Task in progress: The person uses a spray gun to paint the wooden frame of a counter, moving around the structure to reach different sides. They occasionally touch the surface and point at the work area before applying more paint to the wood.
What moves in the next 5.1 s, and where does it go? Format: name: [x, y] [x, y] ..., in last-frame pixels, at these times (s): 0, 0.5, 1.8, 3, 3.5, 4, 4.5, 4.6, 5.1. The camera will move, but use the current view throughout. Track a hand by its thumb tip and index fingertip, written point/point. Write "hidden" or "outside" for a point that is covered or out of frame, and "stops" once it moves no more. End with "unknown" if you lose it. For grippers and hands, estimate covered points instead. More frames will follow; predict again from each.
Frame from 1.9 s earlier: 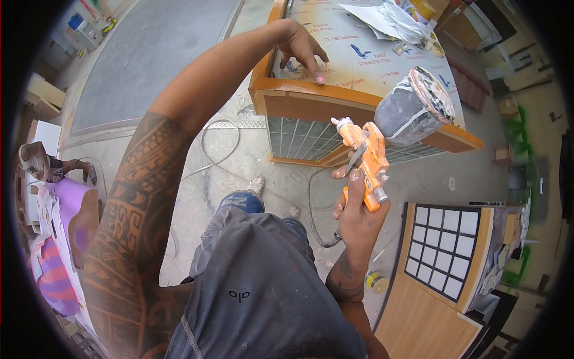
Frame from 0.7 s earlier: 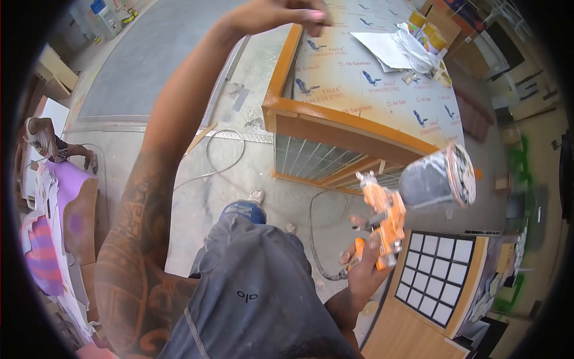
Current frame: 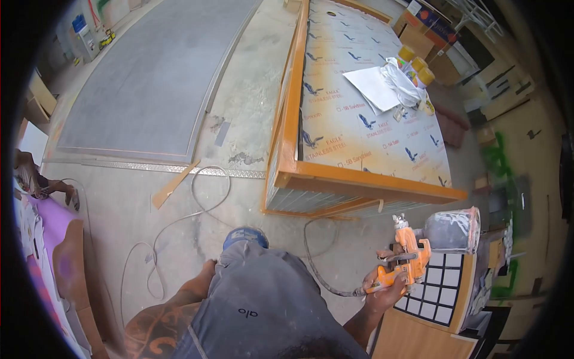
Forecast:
orange spray gun with paint cup and hose: [414, 253] [403, 244] [417, 300] [447, 301] [452, 296] [477, 247] [481, 199] [480, 188] [476, 149]
left hand: [218, 256]/[219, 260] [210, 201]/[209, 215] [230, 204]/[232, 214] [307, 240]/[301, 238] [331, 239]/[322, 242] [372, 230]/[361, 233] [362, 240]/[358, 243] [364, 242]/[361, 244] [391, 247]/[387, 250]
right hand: [406, 275]/[398, 250] [394, 264]/[389, 242] [405, 309]/[399, 298] [443, 305]/[439, 299] [451, 299]/[444, 295] [473, 248]/[471, 246] [477, 205]/[475, 203] [477, 193]/[474, 191] [474, 152]/[469, 151]

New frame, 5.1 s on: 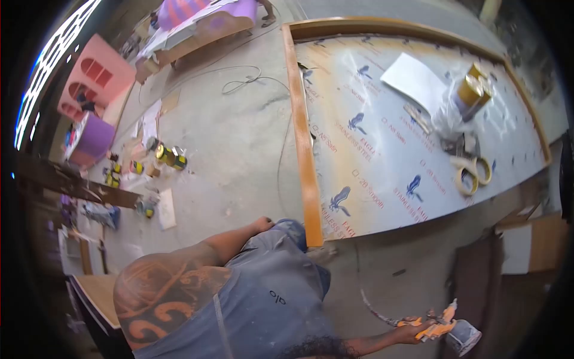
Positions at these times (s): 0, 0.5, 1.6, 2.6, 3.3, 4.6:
orange spray gun with paint cup and hose: [443, 327] [468, 293] [435, 317] [457, 301] [437, 311] [427, 299]
left hand: [274, 225]/[272, 226] [271, 237]/[272, 241] [269, 231]/[274, 231] [284, 219]/[285, 227] [280, 209]/[277, 219] [297, 187]/[302, 198]
right hand: [436, 320]/[435, 314] [460, 290]/[457, 282] [430, 311]/[435, 304] [452, 294]/[455, 289] [434, 303]/[438, 297] [425, 293]/[426, 286]

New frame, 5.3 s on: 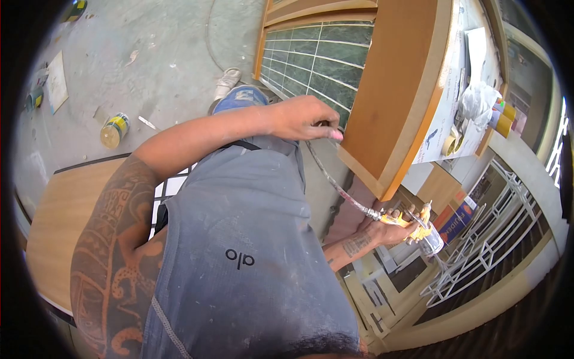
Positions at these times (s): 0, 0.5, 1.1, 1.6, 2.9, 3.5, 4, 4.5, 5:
orange spray gun with paint cup and hose: [420, 229] [419, 227] [405, 217] [403, 210] [390, 205] [382, 203] [384, 206] [398, 235] [379, 211]
left hand: [338, 138]/[327, 132] [345, 166]/[327, 147] [368, 148]/[345, 144] [376, 126]/[356, 125] [377, 121]/[362, 120] [369, 124]/[355, 118] [375, 124]/[363, 118] stops
right hand: [421, 224]/[420, 215] [418, 222]/[417, 213] [403, 215]/[403, 207] [398, 213]/[400, 200] [377, 212]/[382, 202] [369, 213]/[375, 205] [372, 214]/[379, 208] [386, 242]/[393, 224] [371, 219]/[377, 212]

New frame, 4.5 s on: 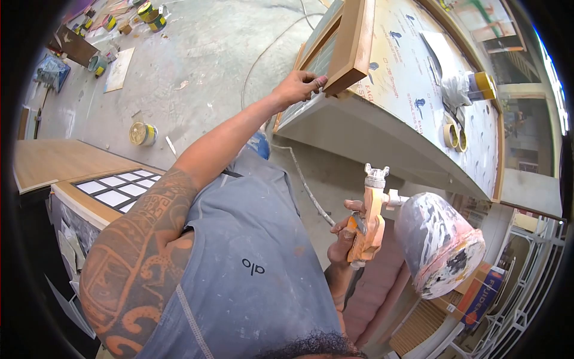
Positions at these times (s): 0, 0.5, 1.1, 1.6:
orange spray gun with paint cup and hose: [375, 221] [343, 191] [349, 196] [360, 207]
right hand: [348, 227]/[364, 204] [330, 204]/[340, 193] [331, 206]/[344, 193] [339, 218]/[352, 204]

